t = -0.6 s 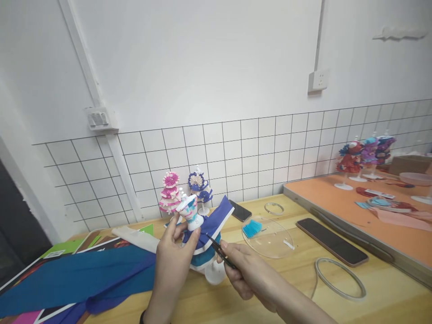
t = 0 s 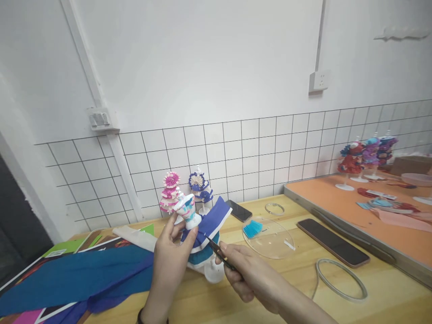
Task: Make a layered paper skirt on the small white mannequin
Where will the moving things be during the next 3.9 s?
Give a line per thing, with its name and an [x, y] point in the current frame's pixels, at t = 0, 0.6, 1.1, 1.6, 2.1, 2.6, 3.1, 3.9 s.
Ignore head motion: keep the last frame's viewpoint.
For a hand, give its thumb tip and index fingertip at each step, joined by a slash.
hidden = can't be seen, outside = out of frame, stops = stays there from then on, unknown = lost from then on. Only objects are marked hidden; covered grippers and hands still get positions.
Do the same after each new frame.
small white mannequin with layered skirt: [197, 234] [200, 247] [218, 256] [224, 262] [225, 263] [226, 264] [214, 249] [219, 254]
black and yellow thread snips: [219, 251] [247, 222] [257, 216] [264, 224] [265, 225] [264, 221] [266, 216] [263, 215]
blue paper strip with white edge: [217, 216] [219, 220] [243, 241] [254, 251] [256, 251] [252, 247] [236, 228] [243, 237]
left hand: [196, 226]/[181, 209] [193, 226]/[180, 214] [215, 246]/[211, 226] [221, 253]/[219, 233] [224, 260]/[220, 233] [224, 261]/[221, 237] [213, 242]/[202, 218] [218, 248]/[200, 217]
right hand: [221, 242]/[223, 264] [237, 232]/[238, 240] [246, 222]/[252, 225] [255, 244]/[256, 234] [258, 247]/[255, 234] [256, 238]/[256, 228] [254, 220]/[256, 222] [252, 225]/[253, 224]

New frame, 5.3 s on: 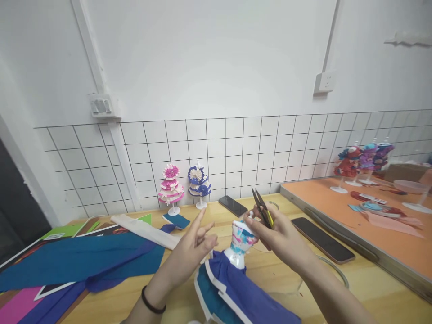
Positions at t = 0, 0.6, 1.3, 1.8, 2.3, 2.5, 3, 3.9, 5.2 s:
small white mannequin with layered skirt: [229, 274] [232, 201] [200, 216] [196, 223] [195, 220] [199, 210] [195, 201] [195, 200] [200, 209]
black and yellow thread snips: [263, 210] [288, 200] [260, 207] [252, 218] [252, 216] [255, 211] [240, 226] [234, 234] [222, 226]
blue paper strip with white edge: [273, 310] [243, 229] [205, 254] [178, 263] [179, 258] [182, 238] [168, 224] [169, 229] [178, 233]
left hand: [214, 232]/[204, 210] [203, 221]/[203, 224] [186, 213]/[187, 213] [189, 216]/[188, 216] [186, 212]/[187, 215] [179, 209]/[184, 210] [207, 222]/[206, 228] [207, 227]/[206, 221] [204, 220]/[207, 233]
right hand: [247, 215]/[255, 219] [269, 200]/[280, 204] [246, 207]/[249, 214] [238, 220]/[244, 232] [238, 228]/[247, 236] [239, 221]/[247, 230] [220, 227]/[229, 234] [216, 235]/[224, 240] [227, 231]/[223, 231]

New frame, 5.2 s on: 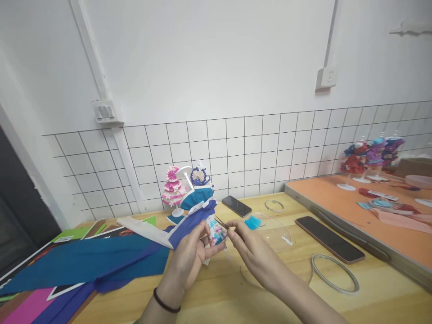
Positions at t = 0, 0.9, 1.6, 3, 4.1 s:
blue paper strip with white edge: [181, 234] [189, 240] [191, 241] [192, 243] [189, 241]
left hand: [206, 221]/[210, 234] [211, 221]/[214, 237] [213, 223]/[216, 237] stops
right hand: [230, 231]/[226, 232] [228, 233]/[225, 226] [226, 234]/[223, 227] [226, 233]/[224, 226] [226, 232]/[223, 223]

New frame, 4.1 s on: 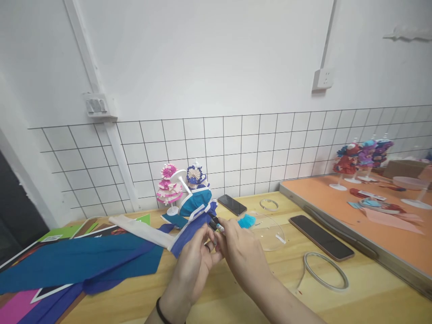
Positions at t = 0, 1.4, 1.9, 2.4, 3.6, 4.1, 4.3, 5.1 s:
small white mannequin with layered skirt: [198, 211] [225, 238] [217, 232] [200, 221] [194, 246] [192, 247] [193, 247] [200, 251]
black and yellow thread snips: [217, 224] [258, 204] [251, 213] [236, 224] [227, 240] [220, 250] [220, 249] [239, 229]
blue paper strip with white edge: [182, 240] [202, 221] [199, 208] [196, 194] [212, 277] [202, 282] [206, 282] [235, 248]
left hand: [209, 223]/[211, 239] [213, 255]/[214, 251] [194, 227]/[193, 224] [167, 207]/[159, 193] [195, 221]/[178, 199] [192, 216]/[187, 209] [194, 221]/[187, 208] [203, 253]/[203, 217]
right hand: [220, 232]/[218, 222] [251, 205]/[253, 210] [248, 219]/[243, 217] [232, 231]/[226, 226] [215, 267]/[224, 255] [208, 284]/[217, 271] [211, 280]/[217, 262] [230, 237]/[232, 243]

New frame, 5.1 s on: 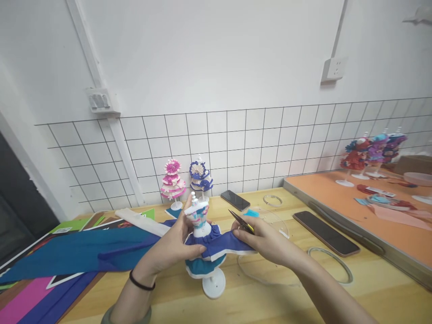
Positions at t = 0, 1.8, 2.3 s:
small white mannequin with layered skirt: [205, 244] [212, 249] [216, 252]
black and yellow thread snips: [243, 223] [233, 307] [238, 301]
blue paper strip with white edge: [239, 242] [219, 286] [225, 293]
left hand: [208, 246]/[207, 211] [216, 229]/[219, 219] [223, 231]/[224, 222]
right hand: [234, 231]/[236, 236] [230, 285]/outside [238, 273]/[224, 312]

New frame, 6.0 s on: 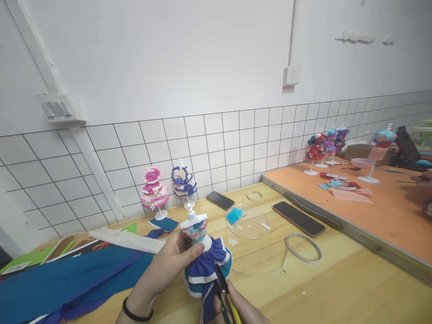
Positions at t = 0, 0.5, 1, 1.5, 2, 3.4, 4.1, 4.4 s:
small white mannequin with layered skirt: [205, 256] [203, 257] [203, 261] [204, 264] [204, 266] [184, 257] [144, 257] [148, 254]
black and yellow thread snips: [225, 294] [232, 292] [240, 290] [241, 287] [249, 283] [234, 217] [220, 214] [247, 227]
blue paper strip with white edge: [210, 303] [207, 305] [213, 303] [218, 306] [226, 307] [233, 232] [209, 235] [209, 235]
left hand: [203, 240]/[205, 226] [199, 239]/[202, 226] [201, 244]/[204, 232] [201, 246]/[204, 234] [201, 249]/[205, 231] [181, 237]/[185, 226] [135, 234]/[147, 214] [143, 229]/[153, 215]

